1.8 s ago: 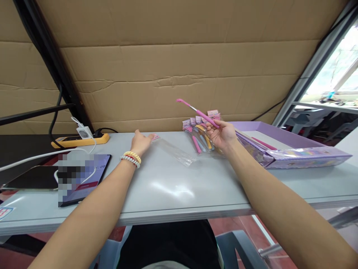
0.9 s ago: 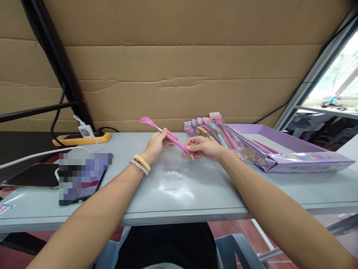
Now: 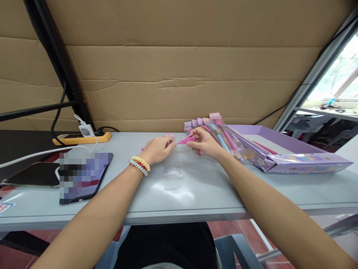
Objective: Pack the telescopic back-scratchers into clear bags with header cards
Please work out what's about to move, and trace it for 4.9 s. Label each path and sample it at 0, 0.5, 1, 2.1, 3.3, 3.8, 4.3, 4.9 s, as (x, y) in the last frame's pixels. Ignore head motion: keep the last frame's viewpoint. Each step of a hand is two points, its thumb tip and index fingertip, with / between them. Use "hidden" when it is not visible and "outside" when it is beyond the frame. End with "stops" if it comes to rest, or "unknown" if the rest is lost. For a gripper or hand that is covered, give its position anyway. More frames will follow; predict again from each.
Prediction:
telescopic back-scratcher with pink claw: (177, 143) (176, 143) (183, 138) (207, 128) (195, 130) (196, 135) (192, 133) (188, 130)
pink handle sleeve: (157, 146) (155, 143) (173, 142) (131, 130) (127, 133) (123, 140) (121, 138) (140, 141)
left hand: (175, 143)/(173, 148) (175, 142)/(174, 146) (180, 140)/(178, 145) (143, 132)/(148, 130) (140, 133)/(138, 133) (139, 142)/(135, 143) (137, 139)/(134, 139) (152, 139)/(152, 140)
right hand: (186, 143)/(188, 137) (186, 142)/(189, 143) (187, 134)/(184, 137) (286, 123)/(282, 125) (281, 125)/(268, 127) (278, 126)/(266, 129) unknown

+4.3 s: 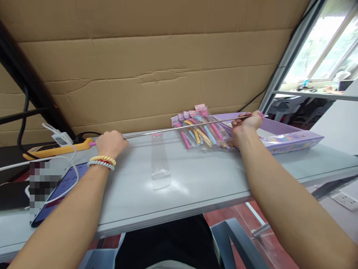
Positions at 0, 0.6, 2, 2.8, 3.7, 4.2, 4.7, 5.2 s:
telescopic back-scratcher with pink claw: (179, 128) (172, 126) (168, 131) (174, 133) (181, 139) (176, 148) (174, 126) (162, 123)
pink handle sleeve: (103, 142) (124, 143) (159, 135) (163, 138) (165, 145) (159, 148) (164, 136) (153, 134)
left hand: (121, 142)/(119, 141) (137, 139)/(137, 141) (159, 136)/(158, 134) (163, 142)/(164, 143) (174, 146)/(170, 149) (170, 155)/(160, 157) (166, 137)/(168, 141) (154, 135)/(156, 134)

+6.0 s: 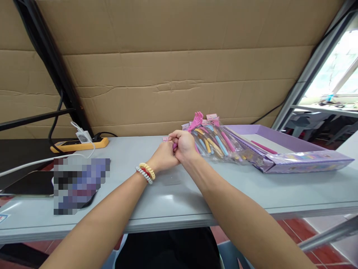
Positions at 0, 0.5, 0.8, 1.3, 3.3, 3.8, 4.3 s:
telescopic back-scratcher with pink claw: (189, 131) (190, 129) (188, 126) (188, 131) (195, 135) stops
pink handle sleeve: (175, 146) (176, 145) (176, 141) (173, 144) hidden (116, 142) (110, 141)
left hand: (180, 159)/(178, 155) (179, 157)/(178, 156) (178, 155)/(179, 147) (174, 152)/(177, 151) (133, 147)/(129, 146) (135, 145)/(126, 146) (129, 141)/(119, 141)
right hand: (170, 135)/(178, 139) (174, 134)/(184, 137) (173, 128)/(180, 134) (167, 130)/(179, 139) (199, 116)/(195, 134) (196, 116)/(192, 135) (194, 117)/(189, 136)

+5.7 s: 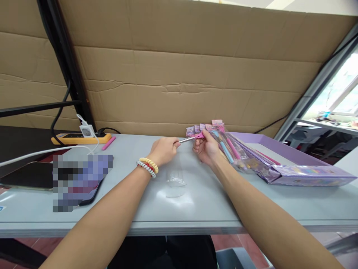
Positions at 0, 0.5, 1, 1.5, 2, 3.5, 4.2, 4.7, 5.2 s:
telescopic back-scratcher with pink claw: (188, 139) (129, 140) (123, 145) (114, 143) stops
empty clear plastic bag: (176, 169) (176, 169) (176, 169) (176, 169) (176, 169) (176, 169) (176, 169) (186, 191) (191, 203)
small pink header card: (172, 140) (172, 140) (172, 140) (172, 140) (172, 140) (172, 140) (171, 140) (181, 150) (181, 155)
left hand: (177, 143)/(179, 147) (128, 143)/(126, 141) (137, 143)/(131, 142) (136, 142)/(118, 140) (158, 143)/(150, 143) (175, 158)/(167, 154) (177, 160)/(168, 154) (184, 173)/(175, 156) (183, 173)/(176, 163)
right hand: (202, 126)/(199, 140) (202, 125)/(189, 137) (197, 126)/(186, 140) (193, 128)/(183, 143) (202, 127)/(197, 142) (195, 144)/(191, 148) (194, 145)/(194, 151) (190, 151)/(187, 152) (188, 155)/(184, 153)

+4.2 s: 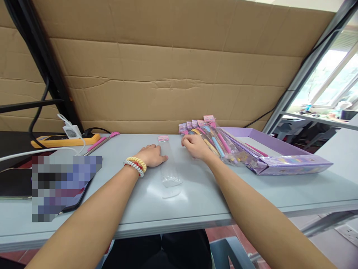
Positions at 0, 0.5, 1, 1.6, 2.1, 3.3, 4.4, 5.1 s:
empty clear plastic bag: (168, 167) (179, 188) (184, 200) (187, 203) (190, 202) (172, 205) (158, 203) (152, 199)
small pink header card: (163, 138) (173, 148) (174, 152) (173, 153) (173, 153) (173, 151) (171, 151) (172, 147)
left hand: (169, 157)/(160, 152) (177, 170)/(168, 154) (176, 171)/(169, 160) (175, 167)/(170, 164) (174, 165)/(170, 166) (169, 147)/(163, 136) (166, 150)/(166, 136) (171, 147)/(168, 135)
right hand: (186, 142)/(186, 147) (182, 148)/(180, 149) (181, 152)/(177, 150) (179, 152)/(175, 151) (176, 153)/(174, 147) (177, 143)/(174, 141) (180, 143)/(178, 141) (175, 146)/(176, 147)

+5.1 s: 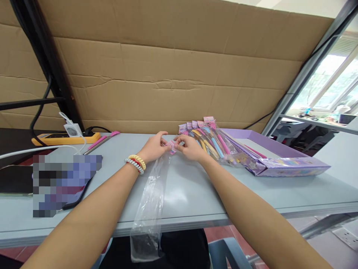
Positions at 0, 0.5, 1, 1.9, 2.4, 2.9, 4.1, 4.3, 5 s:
empty clear plastic bag: (152, 198) (141, 201) (155, 177) (220, 106) (262, 132) (256, 134) (255, 148) stops
small pink header card: (172, 147) (176, 142) (179, 159) stops
bagged pink back-scratcher: (185, 133) (185, 133) (185, 133) (185, 133) (185, 133) (185, 133) (188, 140) (186, 139) (187, 127)
bagged blue back-scratcher: hidden hidden hidden (197, 146) (197, 146) (197, 146) hidden hidden (178, 148)
left hand: (171, 147)/(168, 135) (168, 154)/(169, 144) (154, 140)/(155, 134) (156, 124)/(153, 126) (162, 134)/(159, 132) (167, 140)/(164, 137) (167, 150)/(165, 147) (167, 141)/(165, 141) (169, 138)/(168, 142)
right hand: (175, 146)/(176, 148) (181, 140)/(183, 142) (183, 155)/(181, 156) (214, 119)/(217, 120) (270, 133)/(259, 131) (260, 127)/(268, 124) (190, 147)/(192, 145) (188, 143)/(191, 144) (192, 137)/(193, 138)

